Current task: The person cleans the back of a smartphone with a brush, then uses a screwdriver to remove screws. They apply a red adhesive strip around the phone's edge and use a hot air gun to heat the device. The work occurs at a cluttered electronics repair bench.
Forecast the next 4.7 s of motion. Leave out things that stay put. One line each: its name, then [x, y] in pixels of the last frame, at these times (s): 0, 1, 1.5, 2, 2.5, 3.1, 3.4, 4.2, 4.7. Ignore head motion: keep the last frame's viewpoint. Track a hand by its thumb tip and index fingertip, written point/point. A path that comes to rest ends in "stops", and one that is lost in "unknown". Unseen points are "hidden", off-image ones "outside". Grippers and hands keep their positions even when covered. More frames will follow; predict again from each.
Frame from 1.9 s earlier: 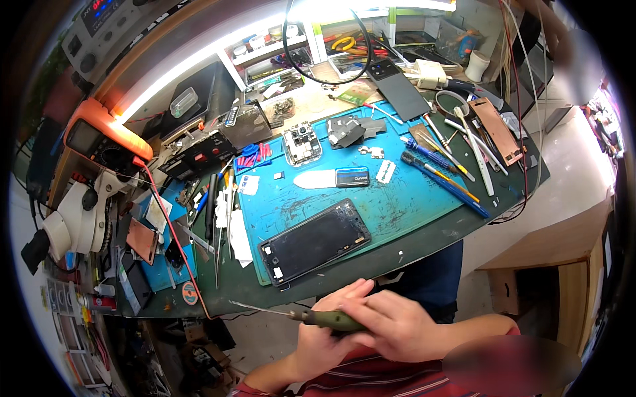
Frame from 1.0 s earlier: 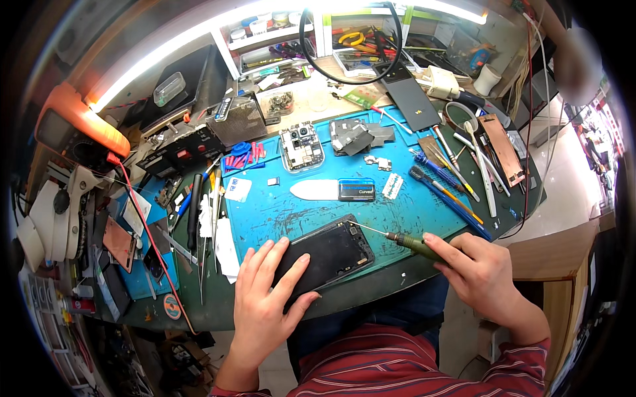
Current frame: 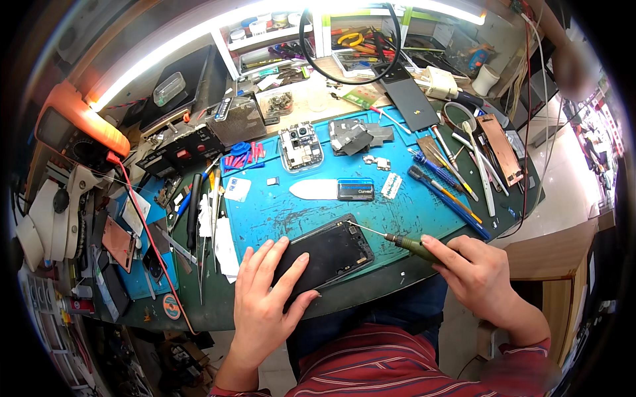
green rotary tool with thin metal tip: [412, 247] [409, 248] [405, 283] [406, 331] [400, 335] [445, 248] [436, 258] [438, 263] [441, 263]
left hand: [312, 294]/[306, 258] [312, 294]/[306, 258] [315, 305]/[305, 278] [279, 334]/[264, 336] [325, 351]/[329, 342] [319, 300]/[321, 252] [321, 306]/[349, 273] [317, 292]/[350, 278] [317, 293]/[351, 278]
right hand: [440, 267]/[426, 239] [435, 268]/[422, 241] [437, 293]/[417, 275] [431, 337]/[411, 314] [430, 336]/[407, 323] [463, 262]/[454, 238] [459, 262]/[445, 248] stops

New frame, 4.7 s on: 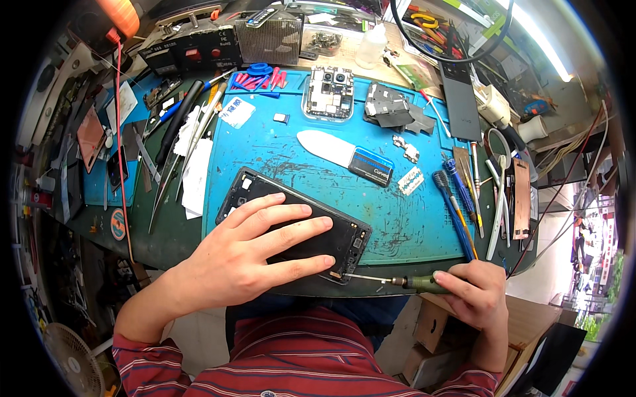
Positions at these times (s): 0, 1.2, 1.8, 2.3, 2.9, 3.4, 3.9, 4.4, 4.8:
green rotary tool with thin metal tip: [422, 284] [419, 281] [416, 286] [417, 277] [417, 279] [416, 280] [415, 281] [429, 299] [440, 308]
right hand: [441, 291]/[434, 275] [438, 292]/[430, 274] [438, 292]/[429, 278] [435, 291]/[429, 271] [436, 291]/[429, 271] [437, 293]/[427, 274] [436, 294]/[428, 276] [440, 313]/[439, 293] [439, 323]/[449, 304]

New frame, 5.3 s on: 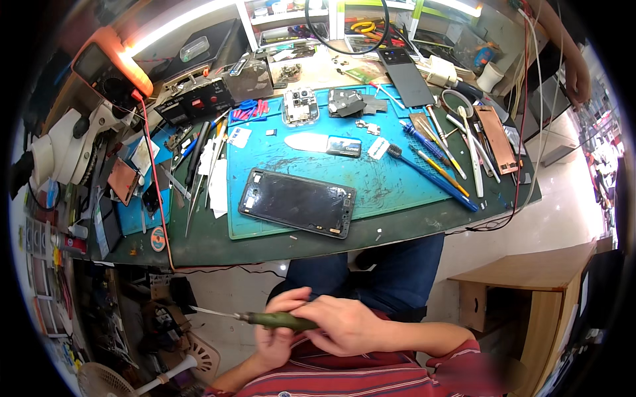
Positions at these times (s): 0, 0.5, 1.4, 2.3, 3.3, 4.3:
green rotary tool with thin metal tip: [275, 321] [98, 286] hidden hidden hidden hidden
blue-handled cleaning brush: [433, 178] [433, 178] [433, 178] [443, 168] [441, 167] [462, 160]
yellow-handled craft knife: [442, 173] [442, 173] [442, 173] [449, 158] [448, 156] [440, 171]
left hand: [277, 334]/[291, 300] [105, 286]/[99, 279] [84, 236]/[86, 230] [261, 237]/[264, 174] [258, 224]/[256, 175] [378, 306]/[394, 270]
right hand: [312, 331]/[297, 308] [333, 311]/[320, 288] [453, 218]/[453, 199] [470, 189]/[463, 172] [468, 191]/[463, 175] [389, 275]/[373, 266]

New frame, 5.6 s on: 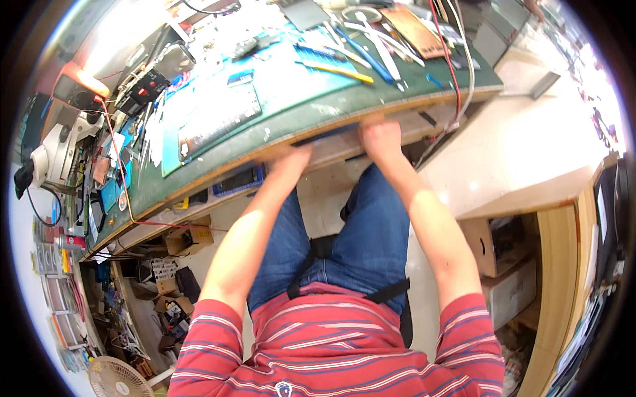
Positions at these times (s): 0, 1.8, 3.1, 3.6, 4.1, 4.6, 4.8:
roll of thin red adhesive tape: hidden [282, 209] [297, 223] [285, 202] [287, 204] [267, 198] [246, 185]
left hand: [306, 142]/[293, 144] [272, 218]/[265, 205] [281, 228]/[278, 217] [274, 216]/[272, 201] [279, 216]/[275, 205] [252, 216]/[247, 206] [229, 210]/[222, 195]
right hand: [363, 128]/[365, 128] [298, 199]/[294, 187] [298, 210]/[288, 199] [298, 197]/[290, 185] [290, 204]/[283, 195] [274, 207]/[262, 194] [256, 195]/[242, 183]

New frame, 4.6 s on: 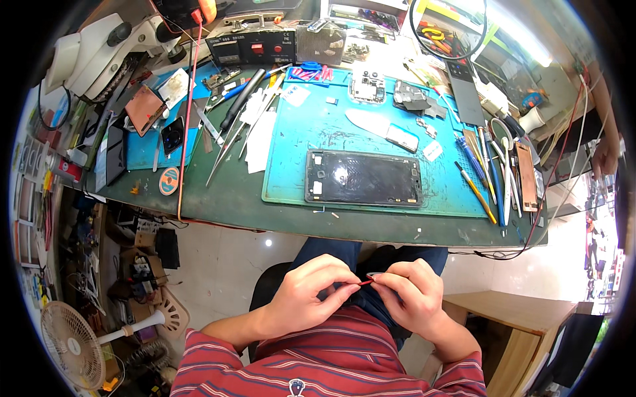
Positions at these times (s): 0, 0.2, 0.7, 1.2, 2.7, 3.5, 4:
roll of thin red adhesive tape: [379, 279] [375, 268] [379, 235] [366, 231] [387, 240] stops
left hand: [353, 287]/[356, 279] [341, 279]/[345, 266] [330, 248]/[324, 208] [317, 251]/[308, 221] [329, 260]/[321, 216] [326, 264]/[317, 218] [324, 264]/[314, 219]
right hand: [375, 284]/[379, 276] [373, 275]/[376, 267] [369, 217]/[373, 210] [354, 215]/[358, 209] [376, 242]/[372, 215] [377, 245]/[373, 212] [373, 246]/[370, 212]

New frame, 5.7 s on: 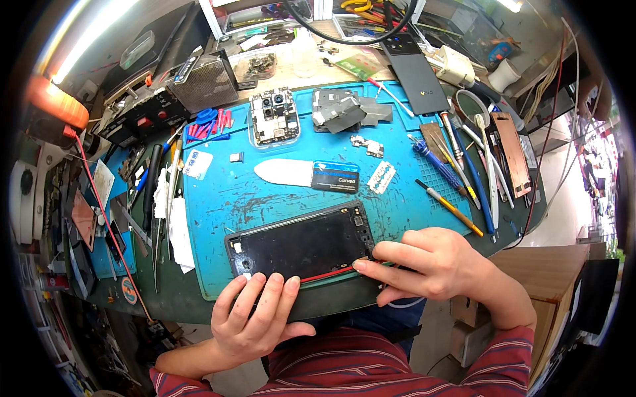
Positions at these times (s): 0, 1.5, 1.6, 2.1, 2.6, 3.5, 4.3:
roll of thin red adhesive tape: [401, 291] [413, 284] [413, 285] [414, 283] [384, 262] [324, 218] [328, 224]
right hand: [385, 297]/[366, 263] [389, 288]/[382, 258] [390, 288]/[383, 259] [391, 285]/[386, 257] [403, 286]/[395, 263] [483, 178]/[486, 166] [502, 167]/[502, 144]

